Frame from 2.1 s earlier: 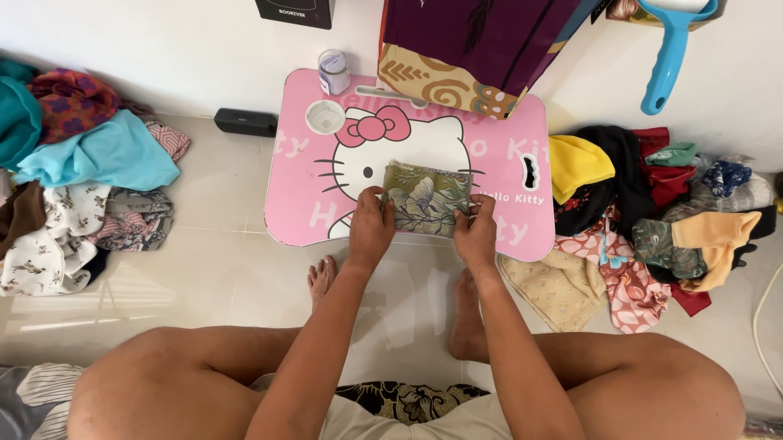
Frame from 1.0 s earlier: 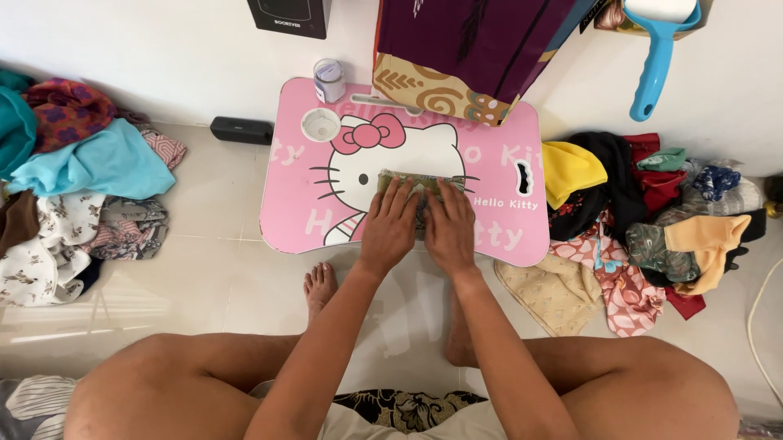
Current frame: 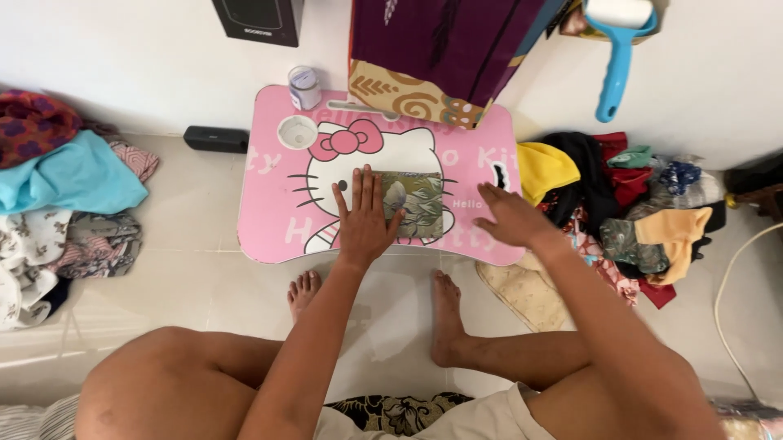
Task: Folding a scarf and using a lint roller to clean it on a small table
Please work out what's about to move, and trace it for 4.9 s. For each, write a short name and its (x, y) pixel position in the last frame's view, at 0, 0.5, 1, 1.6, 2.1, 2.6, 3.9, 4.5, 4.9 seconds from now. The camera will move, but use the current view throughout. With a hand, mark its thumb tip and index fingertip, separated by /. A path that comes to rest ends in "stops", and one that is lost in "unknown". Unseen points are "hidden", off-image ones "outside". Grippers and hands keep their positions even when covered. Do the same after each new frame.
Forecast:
blue lint roller: (619, 49) (619, 49) outside (388, 211) (378, 192) (361, 176) (365, 180) (427, 206) (427, 192)
left hand: (405, 210)/(379, 175) (468, 229)/(443, 191) (476, 231)/(441, 196) (476, 238)/(431, 202) (466, 263)/(446, 221) (454, 253)/(443, 223) (463, 260)/(446, 210) (376, 200)/(365, 174) (379, 201)/(364, 173)
right hand: (474, 223)/(478, 187) (600, 83)/(644, 56) (664, 48)/(698, 19) (408, 219)/(394, 207) (397, 204)/(385, 187) (373, 193)/(371, 176) (380, 190)/(371, 174) (435, 228)/(434, 208) (429, 205)/(433, 194)

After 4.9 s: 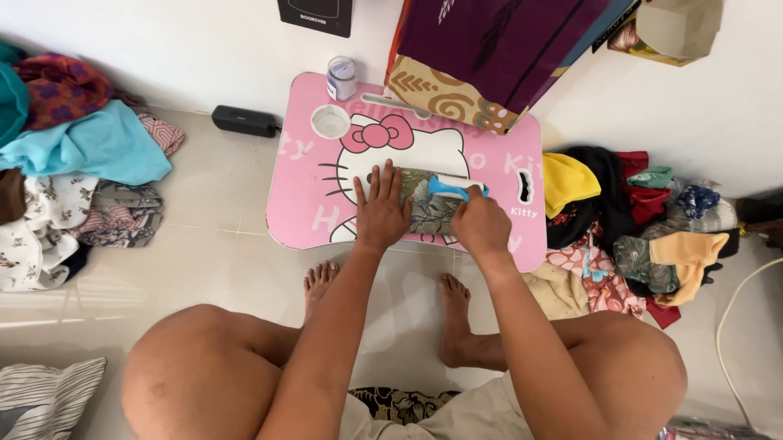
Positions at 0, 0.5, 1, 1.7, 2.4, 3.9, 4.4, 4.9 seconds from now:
blue lint roller: (461, 193) (452, 207) (458, 182) (478, 162) (416, 199) (438, 197) (476, 197) (490, 204)
left hand: (412, 198)/(399, 169) (411, 198)/(398, 168) (411, 198)/(398, 168) (409, 198)/(397, 167) (477, 247)/(466, 207) (400, 200)/(400, 175) (402, 200)/(399, 175) (406, 203)/(400, 178)
right hand: (463, 206)/(466, 196) (453, 224)/(455, 211) (461, 200)/(466, 186) (481, 181)/(481, 165) (425, 214)/(424, 206) (461, 201)/(446, 188) (500, 203)/(485, 192) (511, 219)/(501, 202)

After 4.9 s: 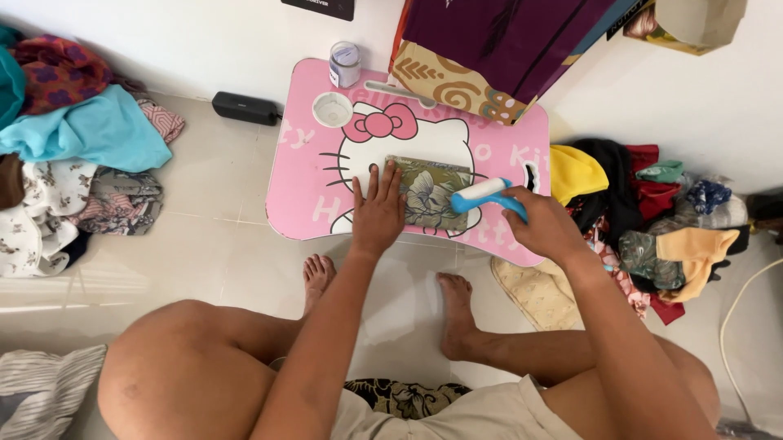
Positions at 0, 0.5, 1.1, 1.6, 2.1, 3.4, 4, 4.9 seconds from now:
blue lint roller: (491, 199) (464, 196) (454, 204) (494, 153) (398, 207) (460, 146) (754, 9) (693, 63)
left hand: (405, 196)/(399, 171) (410, 212)/(395, 185) (409, 212)/(393, 185) (412, 203)/(391, 175) (407, 222)/(416, 198) (404, 210)/(388, 182) (430, 227)/(400, 178) (388, 241)/(404, 215)
right hand: (511, 215)/(501, 197) (463, 216)/(469, 202) (457, 226)/(462, 208) (508, 173)/(507, 156) (404, 226)/(401, 207) (471, 169)/(466, 146) (736, 47)/(760, 21) (463, 256)/(448, 201)

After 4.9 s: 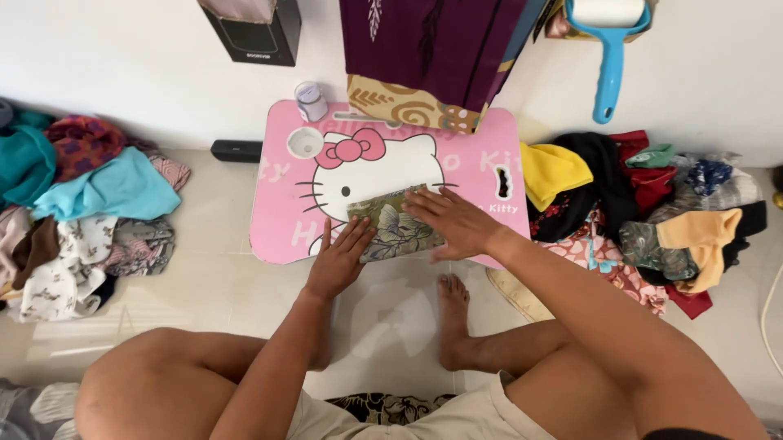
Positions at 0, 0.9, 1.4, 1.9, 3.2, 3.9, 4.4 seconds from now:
folded olive floral scarf: (396, 222) (396, 205) (398, 206) (391, 207) stops
blue lint roller: (612, 43) (612, 43) (612, 43) (612, 43) (456, 120) (338, 203) (346, 187)
left hand: (365, 255)/(375, 229) (353, 188)/(354, 197) (364, 193)/(349, 178) (404, 200)/(390, 172) (458, 232)/(438, 196) (444, 230)/(429, 220) (455, 237)/(432, 206)
right hand: (430, 262)/(409, 211) (435, 180)/(438, 190) (433, 204)/(443, 185) (466, 160)/(462, 137) (485, 141)/(476, 112) (362, 207)/(348, 199) (369, 188)/(353, 182)

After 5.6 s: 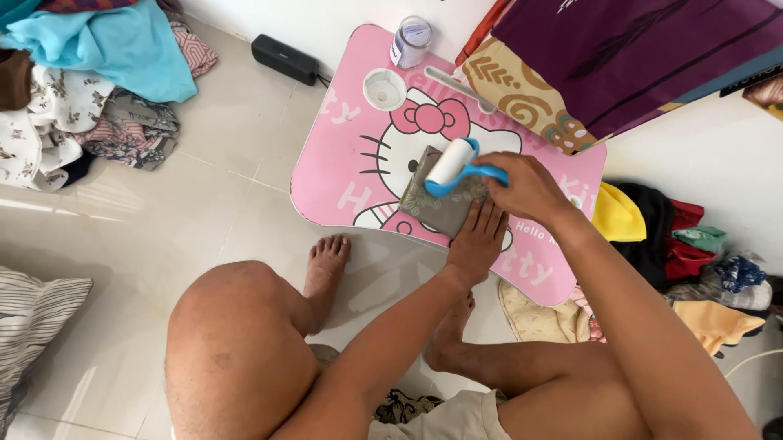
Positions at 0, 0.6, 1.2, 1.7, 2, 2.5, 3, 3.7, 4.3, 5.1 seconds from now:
blue lint roller: (464, 170) (458, 205) (484, 187) (490, 149) (508, 181) (522, 216) (503, 244) (496, 245) (513, 249) (534, 215)
left hand: (483, 259)/(505, 216) (482, 259)/(493, 235) (481, 258)/(505, 215) (507, 267)/(514, 212) (435, 191)/(438, 160) stops
right hand: (489, 178)/(473, 163) (483, 215)/(463, 202) (513, 193)/(494, 180) (516, 161)/(502, 141) (530, 195)/(519, 172) (545, 227)/(531, 211) (528, 258)/(513, 243) (518, 261)/(505, 247) (539, 262)/(521, 250) (556, 232)/(546, 214)

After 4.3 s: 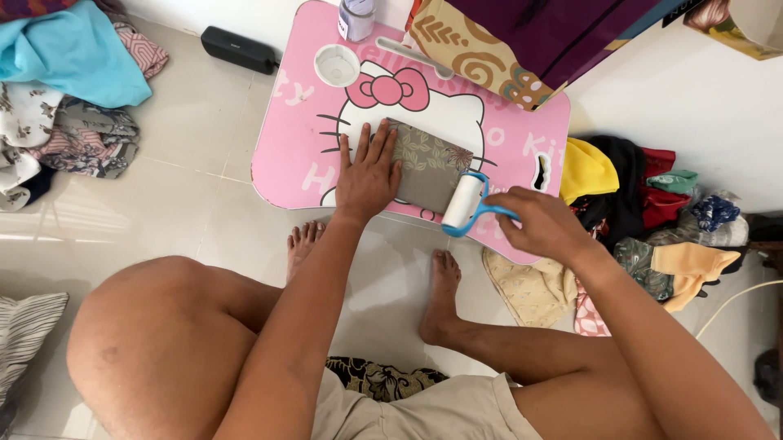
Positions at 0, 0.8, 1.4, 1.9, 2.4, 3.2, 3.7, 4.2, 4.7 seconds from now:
blue lint roller: (477, 207) (495, 171) (457, 221) (454, 207) (449, 205) (466, 182) (526, 190) (404, 203) (373, 155)
left hand: (399, 163)/(395, 131) (400, 162)/(395, 132) (397, 165)/(393, 134) (395, 162)/(393, 133) (396, 163)/(393, 133) (398, 165)/(394, 134) (431, 183)/(422, 145) (414, 212)/(428, 172) (465, 224)/(454, 202)
right hand: (503, 217)/(486, 207) (518, 185)/(507, 169) (462, 242)/(464, 225) (470, 226)/(463, 207) (471, 219)/(457, 206) (474, 202)/(475, 185) (540, 216)/(535, 194) (421, 204)/(414, 185) (391, 172)/(385, 154)

